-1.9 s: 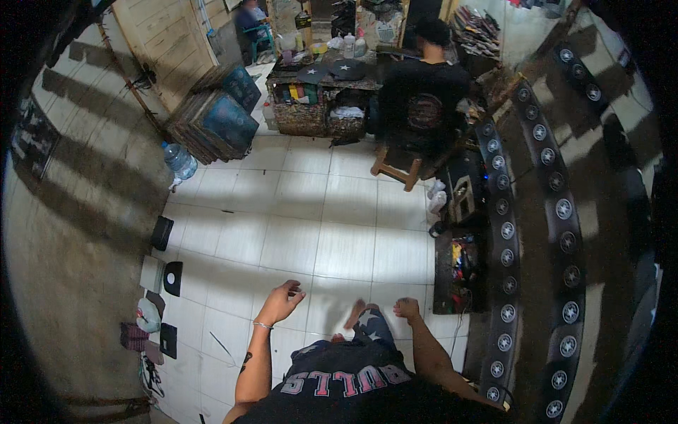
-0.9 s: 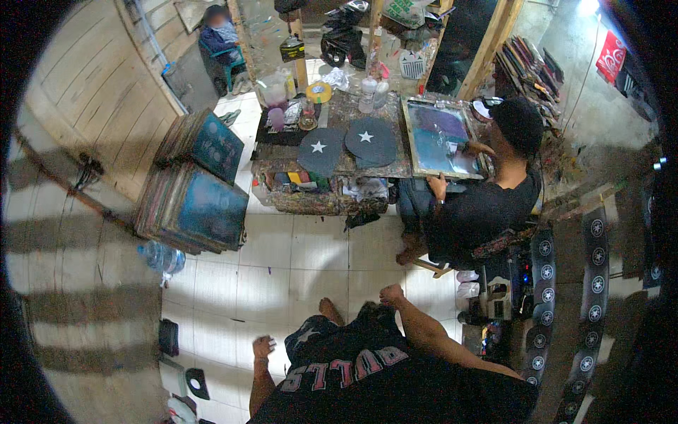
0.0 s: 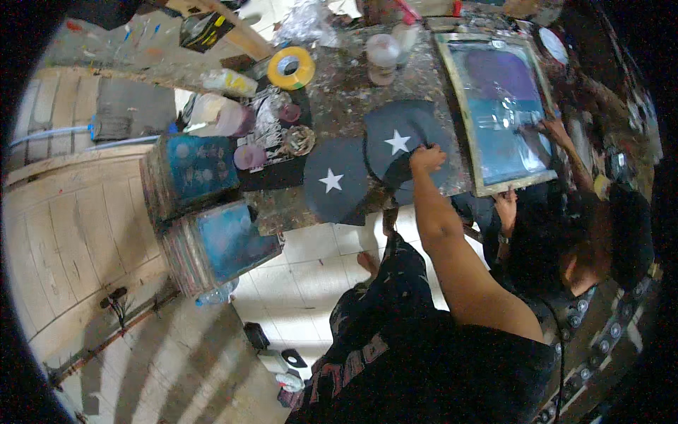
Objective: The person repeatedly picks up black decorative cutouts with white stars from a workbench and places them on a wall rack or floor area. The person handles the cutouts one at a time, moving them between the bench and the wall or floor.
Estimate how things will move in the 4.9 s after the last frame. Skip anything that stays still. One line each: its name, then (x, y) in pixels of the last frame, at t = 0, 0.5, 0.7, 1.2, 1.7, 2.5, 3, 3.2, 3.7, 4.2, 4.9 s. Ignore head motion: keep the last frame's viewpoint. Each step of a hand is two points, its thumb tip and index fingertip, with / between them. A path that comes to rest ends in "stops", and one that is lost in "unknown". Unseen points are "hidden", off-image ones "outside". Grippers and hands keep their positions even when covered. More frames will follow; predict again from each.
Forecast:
dark fabric cutout with white star: (400, 141) (404, 184) (408, 238) (426, 307) (440, 403) (412, 423) outside outside outside outside outside
dark fabric cutout with white star: (335, 180) (337, 178) (343, 178) (343, 185) (410, 320) (480, 399) outside outside outside outside outside
left hand: (321, 347)/(324, 346) (310, 194)/(306, 192) (318, 172)/(312, 170) (324, 175)/(322, 174) (412, 316)/(420, 309) (485, 400)/(490, 402) outside outside outside outside outside
right hand: (423, 147)/(432, 148) (427, 195)/(432, 191) (429, 252)/(436, 247) (435, 312)/(433, 312) (449, 396)/(457, 393) outside outside outside outside unknown

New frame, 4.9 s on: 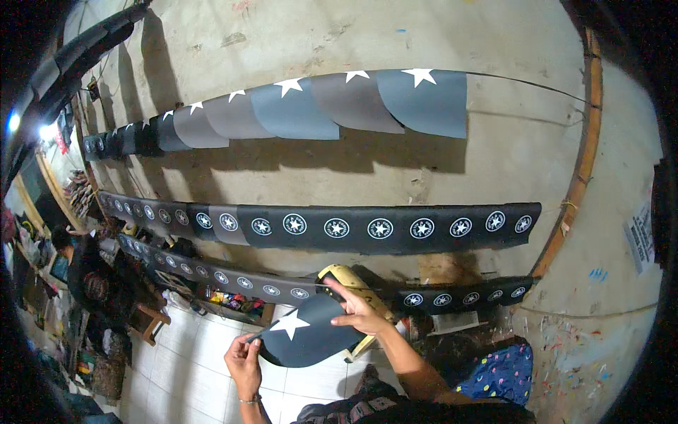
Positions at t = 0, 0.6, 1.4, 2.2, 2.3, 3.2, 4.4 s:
dark fabric cutout with white star: (305, 332) (460, 147) (472, 100) (491, 100) (487, 100) (487, 96) hidden
left hand: (258, 340)/(256, 336) (276, 352)/(280, 351) (321, 329)/(321, 330) (286, 349)/(288, 349) (294, 334)/(297, 334) (302, 348)/(298, 348) outside
right hand: (331, 316)/(327, 286) (509, 156)/(509, 147) (522, 121)/(529, 111) (506, 140)/(496, 138) (495, 129)/(494, 130) (407, 228)/(392, 231) (163, 351)/(166, 355)

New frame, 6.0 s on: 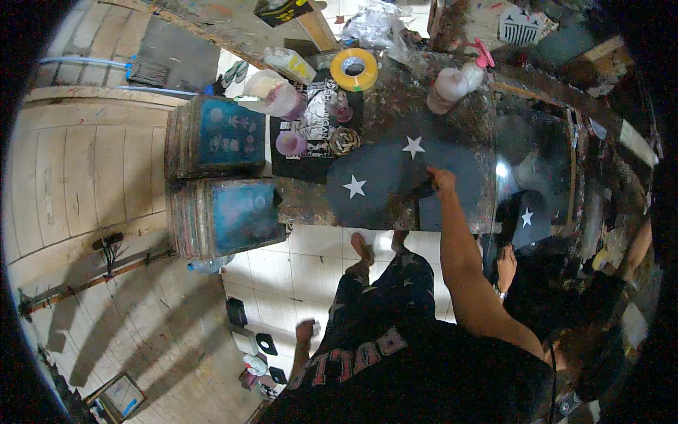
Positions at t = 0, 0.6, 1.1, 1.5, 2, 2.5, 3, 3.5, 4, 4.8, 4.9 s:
dark fabric cutout with white star: (415, 152) (379, 252) (374, 364) outside outside outside outside outside outside stops
dark fabric cutout with white star: (362, 188) (366, 186) (366, 277) (398, 382) outside outside outside outside outside outside outside
left hand: (316, 320)/(318, 319) (342, 177)/(336, 172) (373, 251)/(376, 236) (411, 379)/(419, 374) outside outside outside outside outside outside outside
right hand: (430, 165)/(429, 168) (413, 276)/(412, 275) (404, 338)/(409, 337) (388, 416)/(398, 416) outside outside outside outside unknown

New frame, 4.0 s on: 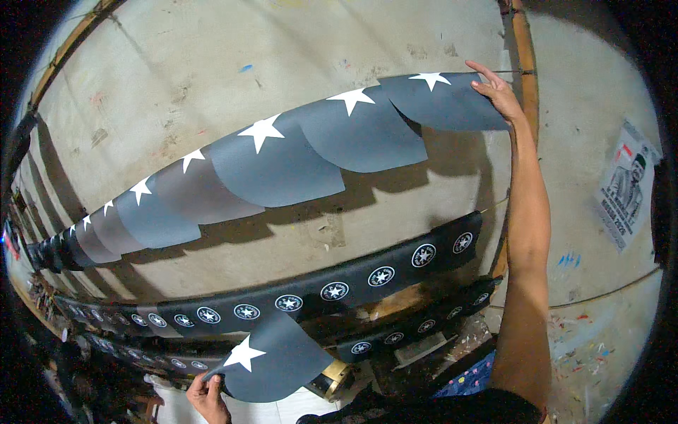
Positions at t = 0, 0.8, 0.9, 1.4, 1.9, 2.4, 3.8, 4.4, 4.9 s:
dark fabric cutout with white star: (445, 101) (432, 109) stops
dark fabric cutout with white star: (267, 360) (316, 364) (315, 370) (482, 180) (495, 102) (476, 97) stops
left hand: (216, 375)/(213, 372) (268, 377)/(266, 375) (268, 384)/(268, 381) (303, 375)/(304, 372) (322, 348)/(323, 347) (323, 359)/(324, 361) outside unknown
right hand: (472, 83)/(467, 67) (346, 353)/(335, 316) (345, 364)/(333, 344) (536, 182)/(535, 167) (512, 85)/(508, 69) (500, 198)/(494, 197) outside outside outside

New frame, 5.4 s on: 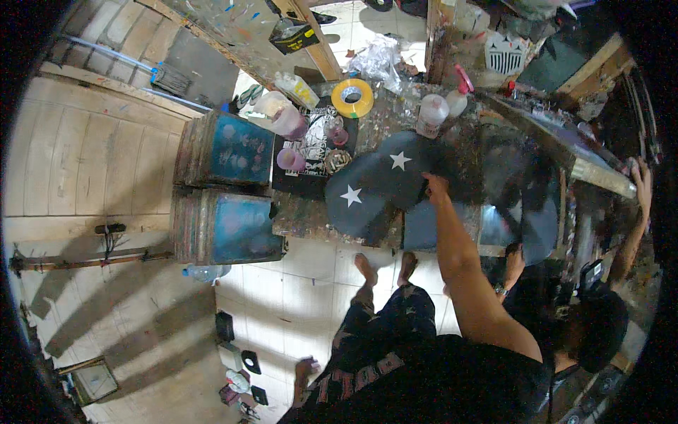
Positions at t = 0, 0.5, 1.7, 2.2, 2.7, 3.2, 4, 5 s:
dark fabric cutout with white star: (405, 164) (407, 257) outside outside outside outside outside outside
dark fabric cutout with white star: (357, 197) (359, 201) outside outside outside outside outside outside
left hand: (307, 351)/(311, 350) (336, 199)/(330, 190) outside outside outside outside outside outside
right hand: (422, 173)/(424, 176) (432, 274)/(432, 276) outside outside outside outside outside outside

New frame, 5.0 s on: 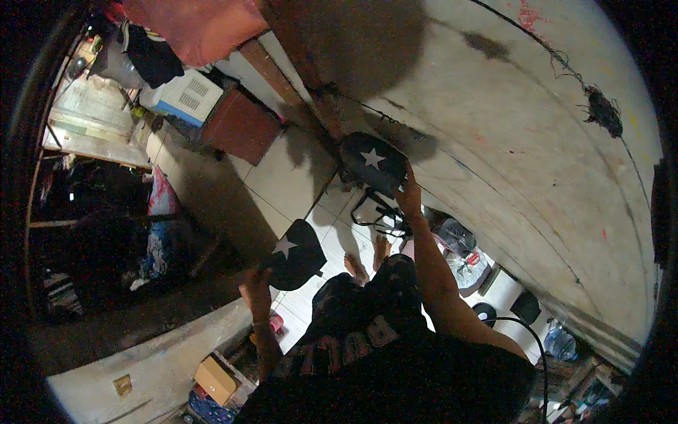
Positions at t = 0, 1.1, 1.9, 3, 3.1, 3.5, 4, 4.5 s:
dark fabric cutout with white star: (293, 254) (407, 215) (406, 192) (401, 166) (401, 166) hidden hidden hidden
left hand: (269, 271)/(265, 273) (299, 254)/(296, 254) (302, 297)/(303, 299) (380, 254)/(375, 253) (400, 278)/(395, 275) (442, 360)/(439, 358) (476, 395)/(475, 393) (489, 418)/(488, 415)
right hand: (396, 185)/(410, 164) (426, 235)/(429, 225) (429, 207)/(441, 188) (368, 361)/(367, 359) (376, 374)/(374, 371) outside outside/(391, 423) outside

